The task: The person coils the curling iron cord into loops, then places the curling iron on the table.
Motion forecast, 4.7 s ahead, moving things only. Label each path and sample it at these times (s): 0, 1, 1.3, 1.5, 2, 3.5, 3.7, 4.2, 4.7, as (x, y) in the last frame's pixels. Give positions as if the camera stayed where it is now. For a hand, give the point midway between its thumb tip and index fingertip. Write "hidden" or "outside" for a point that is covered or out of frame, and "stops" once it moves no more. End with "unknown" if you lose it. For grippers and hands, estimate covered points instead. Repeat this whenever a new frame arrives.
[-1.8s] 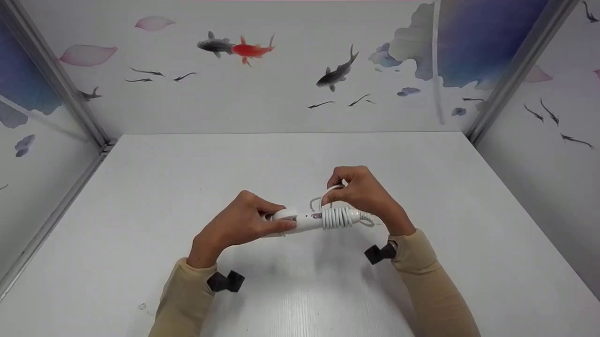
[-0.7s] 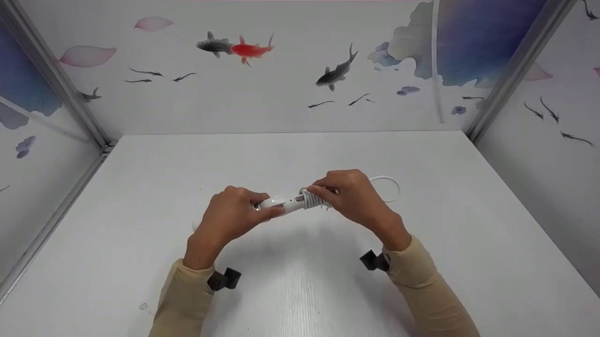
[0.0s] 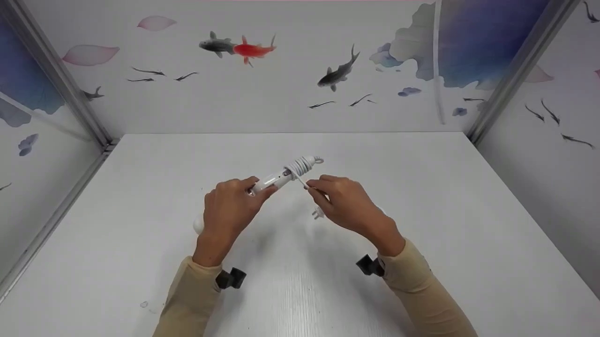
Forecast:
white curling iron with cord: (265, 187) (277, 187) (280, 191) (280, 192) (282, 196) (286, 226) (283, 224) (273, 209) (272, 202)
left hand: (273, 189) (279, 186) (282, 189) (283, 190) (285, 196) (289, 227) (284, 225) (278, 216) (277, 206)
right hand: (312, 194) (318, 202) (317, 196) (318, 195) (323, 191) (324, 207) (321, 205) (312, 203) (318, 204)

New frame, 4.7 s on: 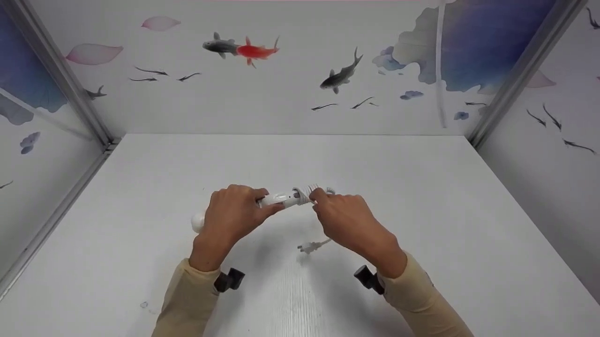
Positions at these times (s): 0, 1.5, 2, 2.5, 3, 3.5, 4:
white curling iron with cord: (274, 203) (279, 190) (289, 208) (294, 227) (297, 237) (293, 226) (281, 193)
left hand: (279, 208) (283, 190) (292, 207) (300, 228) (301, 242) (297, 229) (284, 195)
right hand: (320, 206) (320, 205) (335, 204) (326, 196) (331, 198) (328, 199) (325, 189)

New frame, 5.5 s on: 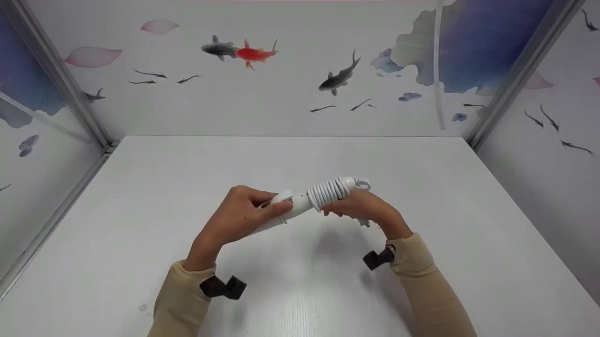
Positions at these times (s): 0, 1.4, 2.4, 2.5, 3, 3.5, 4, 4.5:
white curling iron with cord: (289, 207) (291, 219) (280, 194) (280, 194) (284, 198) (288, 203) (290, 218) (295, 245)
left hand: (295, 207) (295, 221) (284, 194) (285, 194) (289, 198) (294, 203) (296, 219) (300, 247)
right hand: (328, 210) (321, 211) (318, 213) (318, 214) (321, 217) (317, 212) (319, 217) (319, 225)

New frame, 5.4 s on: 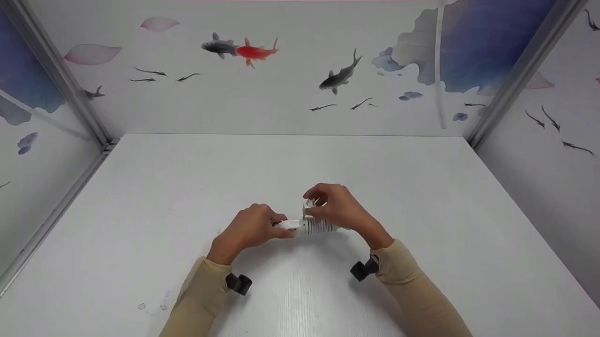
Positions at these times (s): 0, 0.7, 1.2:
left hand: (296, 233) (292, 227) (291, 221)

